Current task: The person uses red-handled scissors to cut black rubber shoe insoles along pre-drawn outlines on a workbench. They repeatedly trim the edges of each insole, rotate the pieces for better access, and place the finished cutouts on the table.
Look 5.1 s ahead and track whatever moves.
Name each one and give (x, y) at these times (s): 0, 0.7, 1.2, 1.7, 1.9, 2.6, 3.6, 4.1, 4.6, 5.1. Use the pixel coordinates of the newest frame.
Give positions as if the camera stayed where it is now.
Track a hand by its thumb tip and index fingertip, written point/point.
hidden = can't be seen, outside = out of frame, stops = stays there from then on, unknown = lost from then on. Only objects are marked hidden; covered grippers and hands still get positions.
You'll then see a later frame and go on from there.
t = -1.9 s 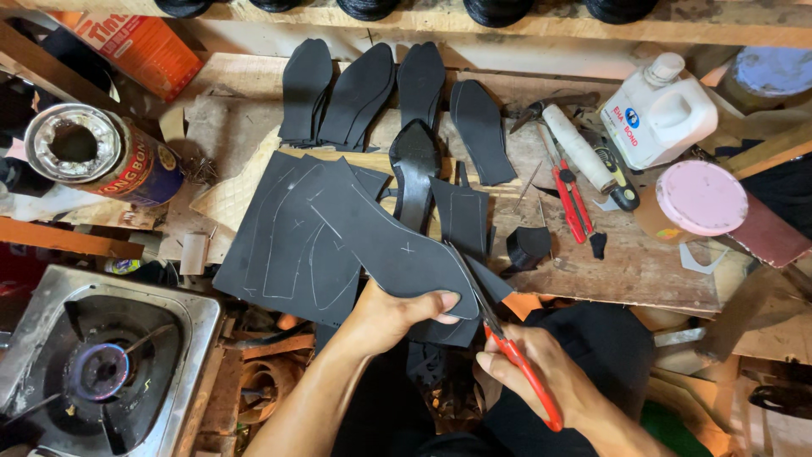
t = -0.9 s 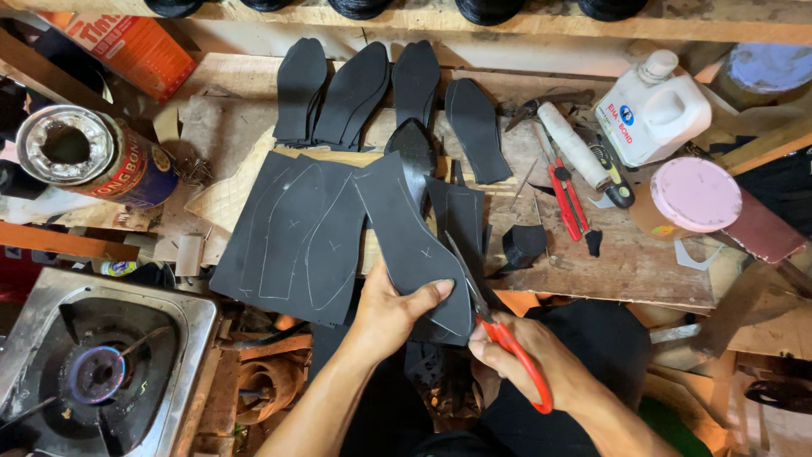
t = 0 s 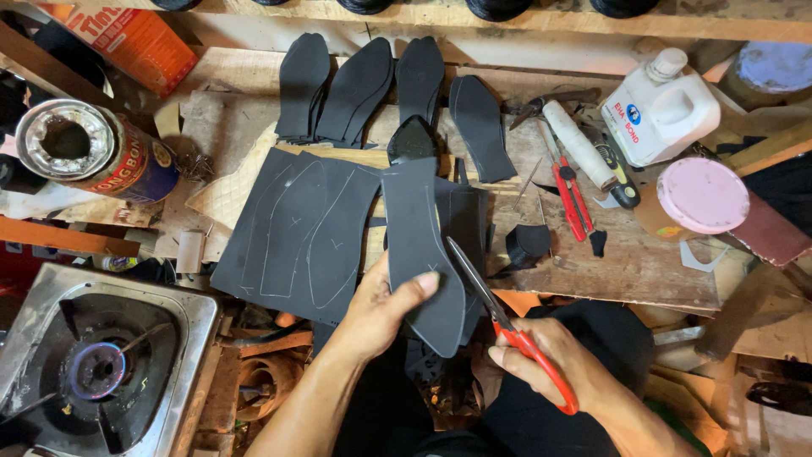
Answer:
red-handled scissors: (504, 326) (499, 336) (497, 333) (507, 343) (510, 349) (522, 383) (508, 340) (501, 319) (496, 328) (497, 332)
black rubber insole piece: (421, 254) (433, 264) (436, 272) (442, 284) (446, 286) (457, 303) (459, 314) (395, 317) (399, 334) (398, 334)
left hand: (436, 285)/(432, 244) (444, 284)/(441, 242) (433, 275)/(429, 227) (438, 280)/(436, 237) (440, 280)/(436, 239) (439, 269)/(437, 233) (435, 258)/(437, 231) (419, 269)/(430, 264) (433, 288)/(441, 287) (435, 289)/(445, 288)
right hand: (497, 355)/(519, 364) (489, 358)/(503, 360) (491, 357)/(500, 357) (480, 352)/(480, 349) (479, 351)/(482, 349) (468, 331)/(464, 331) (460, 320)/(455, 323) (494, 347)/(500, 350) (487, 359)/(495, 348) (488, 356)/(511, 360)

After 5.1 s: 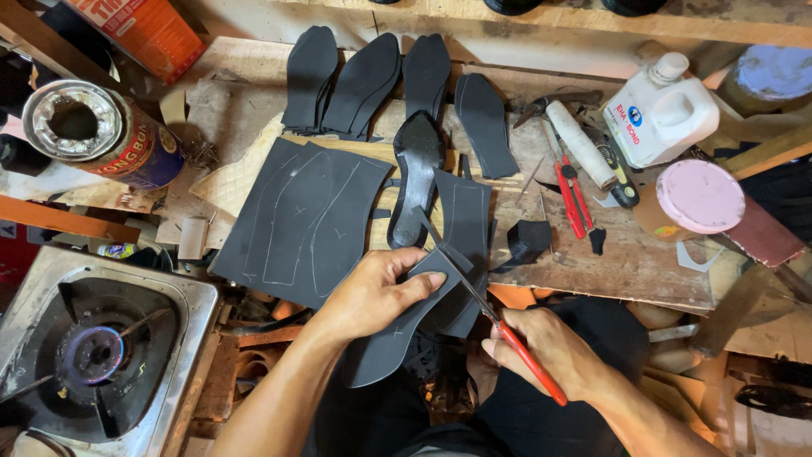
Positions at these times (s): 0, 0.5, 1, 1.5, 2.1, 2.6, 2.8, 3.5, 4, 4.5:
red-handled scissors: (497, 324) (501, 328) (600, 248) (592, 248) (593, 249) (597, 249) (585, 257) (516, 306) (506, 263) (510, 249)
black rubber insole piece: (401, 322) (401, 322) (471, 241) (483, 132) stops
black rubber insole piece: (466, 237) (466, 237) (466, 237) (466, 237) (466, 237) (486, 306) (486, 318) (464, 299) (465, 249) (463, 252)
left hand: (439, 279)/(448, 278) (438, 282)/(444, 286) (414, 217)/(409, 187) (460, 183)/(448, 158) (437, 303)/(413, 262) (417, 312)/(416, 299) (412, 319)/(415, 307) (422, 228)/(388, 167) (457, 281)/(462, 264) (455, 273)/(461, 254)
right hand: (488, 347)/(511, 352) (491, 348)/(521, 357) (569, 260)/(575, 276) (566, 261)/(577, 277) (566, 262)/(574, 273) (568, 266)/(574, 277) (556, 273)/(564, 277) (511, 350)/(504, 330) (484, 295)/(495, 295) (487, 281)/(490, 275)

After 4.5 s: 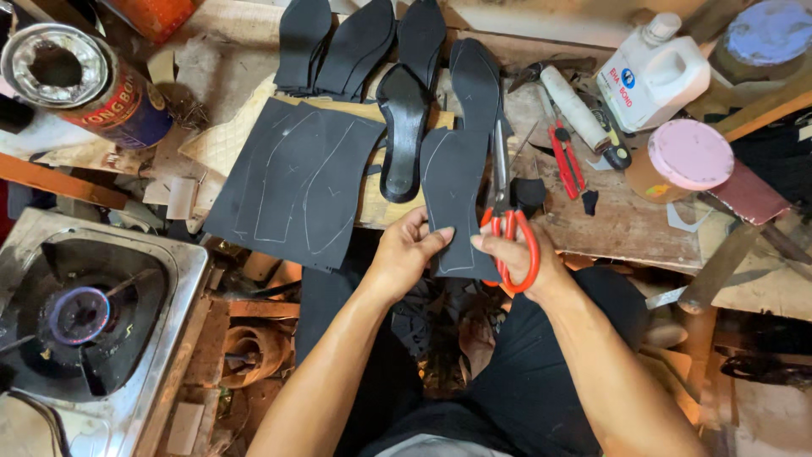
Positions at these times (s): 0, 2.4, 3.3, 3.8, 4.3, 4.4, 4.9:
red-handled scissors: (504, 209) (480, 205) (509, 251) (491, 304) (486, 294) stops
black rubber insole piece: (457, 203) (438, 199) (420, 158) (404, 140) (419, 135) (419, 134) (417, 126)
left hand: (449, 232)/(454, 214) (449, 236)/(455, 210) (428, 226)/(423, 190) (413, 210)/(401, 166) (427, 210)/(413, 167) stops

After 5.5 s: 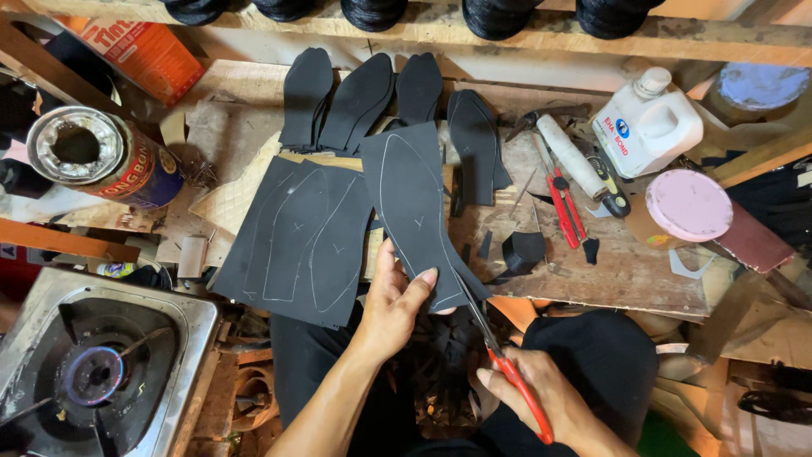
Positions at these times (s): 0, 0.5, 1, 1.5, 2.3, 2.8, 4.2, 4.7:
red-handled scissors: (496, 354) (491, 332) (495, 338) (493, 341) (494, 342) (492, 339) (499, 373) (499, 377)
black rubber insole piece: (414, 216) (427, 220) (423, 230) (428, 236) (419, 249) (419, 253) (428, 264) (429, 270)
left hand: (432, 275)/(418, 231) (445, 279)/(431, 236) (439, 267)/(429, 224) (447, 282)/(437, 240) (426, 279)/(424, 244) (422, 280)/(419, 246) (442, 288)/(432, 256) (433, 270)/(417, 233)
right hand: (484, 373)/(507, 384) (478, 355)/(491, 365) (482, 356)/(507, 370) (478, 351)/(494, 364) (484, 366)/(496, 383) (486, 367)/(502, 385) (462, 353)/(464, 362) (458, 326)/(458, 333)

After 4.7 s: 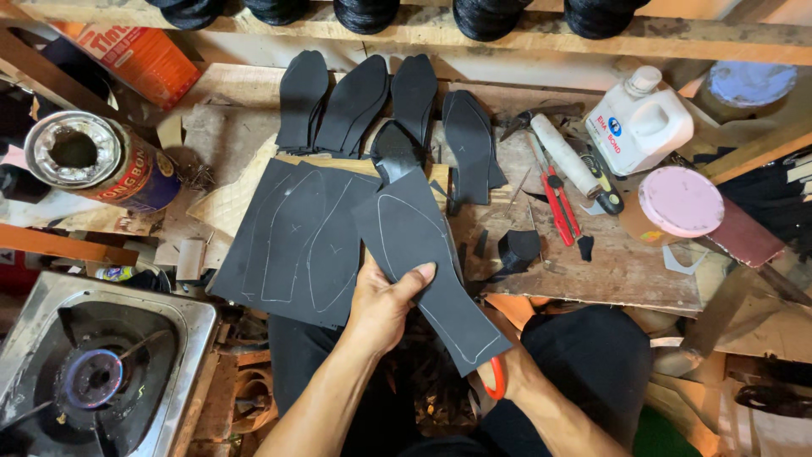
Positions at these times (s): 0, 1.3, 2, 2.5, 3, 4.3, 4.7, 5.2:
red-handled scissors: (496, 374) (476, 328) (474, 326) (483, 336) (489, 331) (485, 331) (494, 338) (486, 327)
black rubber insole piece: (425, 269) (423, 300) (422, 309) (421, 321) (430, 339) (413, 349) (399, 345) (403, 355)
left hand: (429, 269)/(413, 233) (419, 274)/(409, 230) (419, 272)/(412, 236) (420, 278)/(417, 239) (437, 295)/(437, 258) (432, 312)/(438, 271) (422, 313)/(432, 271) (431, 324)/(442, 286)
right hand: (455, 324)/(456, 331) (466, 349)/(476, 358) (458, 348)/(470, 357) (468, 354)/(490, 368) (481, 361)/(484, 380) (469, 354)/(483, 367) (490, 370)/(502, 391) (477, 356)/(486, 367)

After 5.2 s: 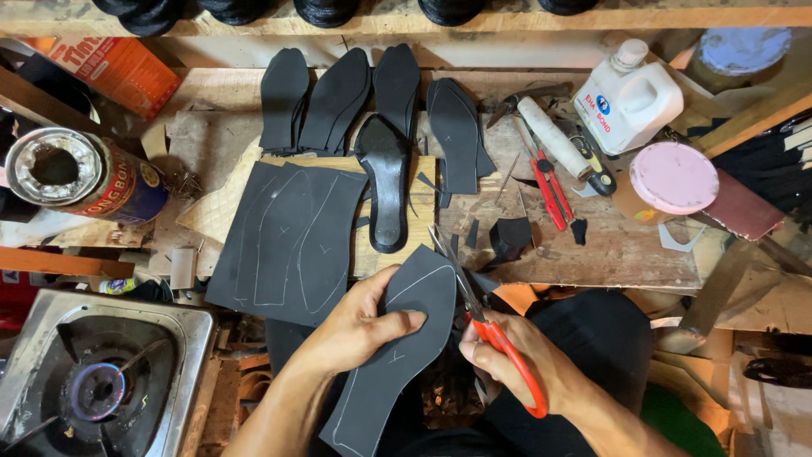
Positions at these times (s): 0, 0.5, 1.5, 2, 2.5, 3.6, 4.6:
red-handled scissors: (478, 319) (504, 347) (481, 317) (499, 336) (505, 342) (493, 338) (477, 322)
black rubber insole piece: (395, 352) (378, 366) (357, 270) (358, 260) (362, 257) (378, 263) (399, 255)
left hand: (420, 319)/(431, 280) (411, 346)/(433, 309) (426, 271)/(418, 255) (425, 280)/(421, 265) (427, 286)/(422, 264) (437, 307)/(437, 288) (423, 276)/(416, 243)
right hand: (470, 349)/(480, 359) (511, 386)/(517, 379) (465, 342)/(473, 350) (490, 368)/(510, 371) (496, 370)/(520, 370) (484, 363)/(512, 371) (467, 347)/(480, 356)

